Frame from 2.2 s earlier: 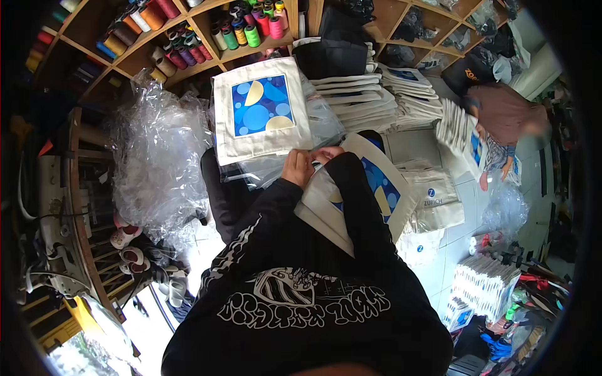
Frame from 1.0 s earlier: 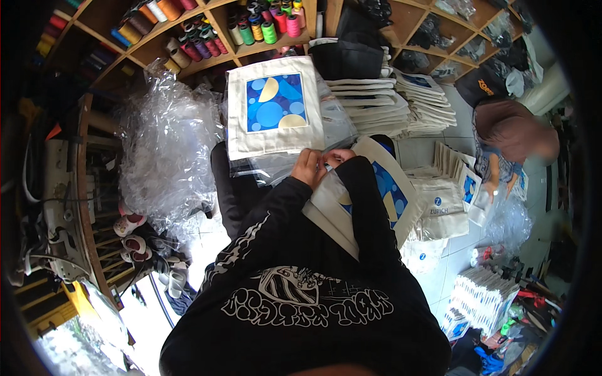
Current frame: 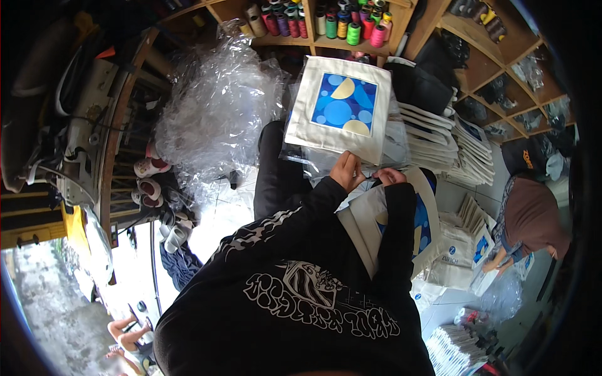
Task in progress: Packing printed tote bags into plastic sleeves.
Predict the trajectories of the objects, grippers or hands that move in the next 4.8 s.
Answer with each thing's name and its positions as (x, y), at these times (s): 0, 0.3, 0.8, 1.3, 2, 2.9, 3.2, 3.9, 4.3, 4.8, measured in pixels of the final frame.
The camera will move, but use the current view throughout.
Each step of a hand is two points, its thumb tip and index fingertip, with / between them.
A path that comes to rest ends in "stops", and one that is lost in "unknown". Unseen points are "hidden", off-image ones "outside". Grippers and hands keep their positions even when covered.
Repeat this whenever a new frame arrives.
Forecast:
left hand: (358, 171)/(357, 164) (306, 159)/(302, 153) (179, 174)/(175, 175) (192, 188)/(187, 186) (278, 160)/(278, 145) (284, 143)/(284, 139) (284, 146)/(286, 142) (280, 143)/(278, 141) (280, 136)/(280, 136) (284, 135)/(283, 139)
right hand: (379, 173)/(376, 175) (381, 173)/(379, 175) (380, 172)/(377, 175) (382, 175)/(381, 176) (384, 177)/(384, 176) (380, 174)/(382, 169) (380, 173)/(383, 170) (380, 170)/(386, 169) (388, 162)/(389, 164) (385, 158)/(385, 163)

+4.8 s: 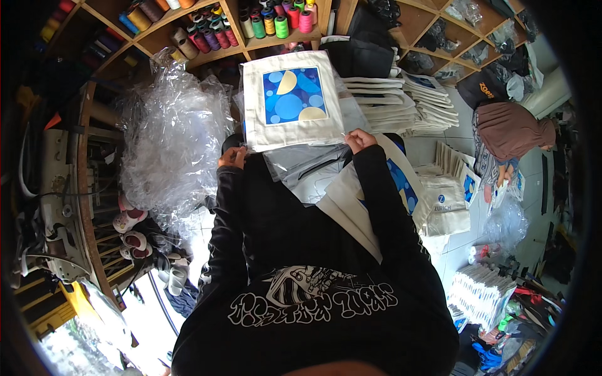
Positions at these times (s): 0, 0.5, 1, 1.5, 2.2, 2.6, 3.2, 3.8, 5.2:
printed tote bag in clear sleeve: (293, 100) (291, 101) (293, 101) (292, 100) (291, 98) (294, 95) (281, 45) (293, 109) (292, 110)
left hand: (242, 147)/(243, 151) (245, 147)/(243, 150) (241, 145)/(240, 144) (245, 144)/(244, 143) (242, 142)/(244, 141) (263, 127)/(253, 118) (307, 106)/(332, 92) (305, 136)/(293, 109) (257, 117)/(236, 103)
right hand: (346, 136)/(348, 140) (341, 139)/(347, 141) (343, 132)/(350, 139) (343, 136)/(351, 135) (343, 134)/(348, 131) (343, 136)/(346, 131) (343, 132)/(345, 130) (336, 141)/(343, 126) (332, 142)/(338, 127)

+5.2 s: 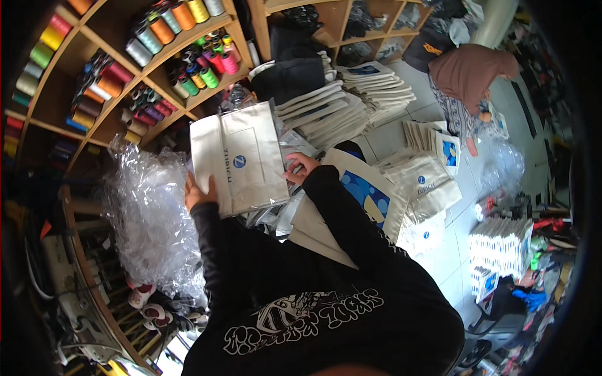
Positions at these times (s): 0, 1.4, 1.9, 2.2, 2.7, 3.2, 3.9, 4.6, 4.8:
printed tote bag in clear sleeve: (239, 160) (267, 146) (398, 189) (423, 186) (433, 230) (422, 283) (419, 242) (415, 240) (417, 236)
left hand: (211, 177)/(189, 171) (178, 237)/(166, 207) (234, 234)/(256, 193) (322, 213)/(322, 179) (384, 222)/(388, 204) (350, 204)/(353, 178) (347, 206)/(346, 177) (329, 209)/(311, 174) (324, 206)/(301, 174)
right hand: (285, 175)/(288, 159) (309, 186)/(298, 165) (378, 240)/(377, 198) (410, 241)/(414, 216) (428, 261)/(432, 244) (426, 290)/(431, 289) (424, 249)/(428, 250) (416, 236)/(420, 238) (415, 237)/(422, 240)

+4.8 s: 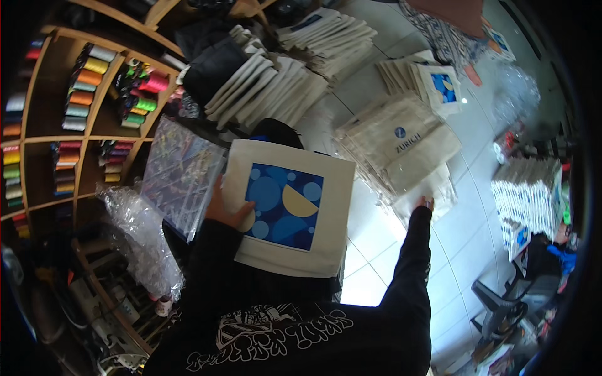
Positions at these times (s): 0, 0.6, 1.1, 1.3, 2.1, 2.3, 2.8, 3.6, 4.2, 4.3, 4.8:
printed tote bag in clear sleeve: (423, 196) (406, 213) stops
clear plastic sleeve: (183, 175) (183, 175) (183, 175) (180, 170) (172, 174) (169, 177) (171, 181) (165, 182) (155, 193) (160, 192) (169, 193)
cream tote bag with blue print: (285, 207) (288, 203) (306, 197) (300, 199) (258, 209) stops
left hand: (253, 205)/(222, 176) (237, 210)/(227, 197) (204, 190)/(189, 181) (203, 188)/(195, 181) (178, 184)/(173, 179) (187, 193)/(170, 183) (166, 189)/(164, 188) (132, 190)/(127, 192) (170, 190)/(163, 189) (172, 194)/(165, 193) (189, 207)/(172, 193)
right hand: (423, 196)/(432, 198) (348, 221)/(351, 209) (346, 224)/(367, 210) (342, 215)/(360, 191) (195, 183)/(200, 175) (197, 183)/(196, 180) (201, 183)/(203, 178) (212, 174)/(218, 179) (185, 190)/(175, 185) (192, 187)/(181, 180) (184, 203)/(175, 186)

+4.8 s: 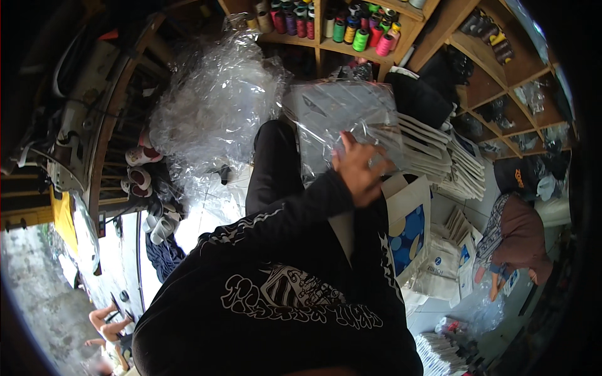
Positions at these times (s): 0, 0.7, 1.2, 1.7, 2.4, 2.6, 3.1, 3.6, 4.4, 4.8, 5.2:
clear plastic sleeve: (340, 130) (350, 126) (361, 128) (356, 130) (351, 124) (352, 122) (357, 124) (356, 122) (351, 120) (356, 124) (353, 118)
left hand: (377, 183)/(388, 164) (392, 224)/(397, 193) (400, 234)/(412, 212) (389, 226)/(398, 215) (328, 158)/(324, 136) (329, 150)/(323, 135) (312, 153)/(311, 139) (313, 168)/(314, 165) (325, 169)/(333, 166) (311, 164)/(319, 159) (320, 175)/(329, 172)
right hand: (339, 150)/(347, 132) (329, 154)/(338, 134) (327, 161)/(347, 136) (311, 169)/(335, 133) (340, 152)/(350, 122) (336, 151)/(353, 122) (333, 149)/(355, 126) (329, 123)/(363, 102) (307, 132)/(319, 107) (327, 122)/(342, 109) (317, 114)/(337, 90)

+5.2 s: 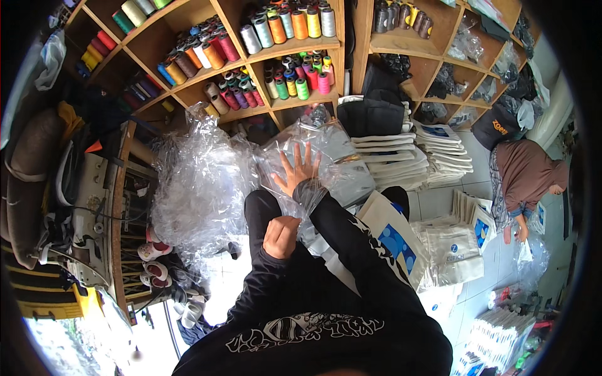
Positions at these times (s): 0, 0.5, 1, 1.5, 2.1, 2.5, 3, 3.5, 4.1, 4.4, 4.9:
clear plastic sleeve: (301, 167) (293, 162) (310, 166) (313, 171) (321, 177) (324, 175) (321, 174) (321, 170) (318, 173) (320, 172) (321, 170)
cream tote bag with blue print: (393, 247) (393, 247) (393, 247) (393, 247) (382, 261) (381, 261) (394, 265) (429, 300) (370, 267) (375, 268) (447, 268)
left hand: (292, 225)/(297, 220) (299, 234)/(297, 220) (270, 196)/(270, 192) (271, 190)/(269, 180) (292, 208)/(292, 203) (299, 205)/(297, 202) (299, 196)/(296, 194) (309, 187)/(305, 185) (295, 189)/(292, 188) (300, 191)/(296, 190) (305, 191)/(301, 189)
right hand: (275, 177)/(282, 150) (265, 167)/(279, 128) (282, 200)/(274, 183) (311, 208)/(310, 189) (406, 273)/(424, 273) (404, 287)/(411, 287) (431, 285)/(439, 274) (467, 272)/(462, 257) (367, 236)/(393, 208) (395, 262)/(418, 247) (477, 297)/(487, 279)

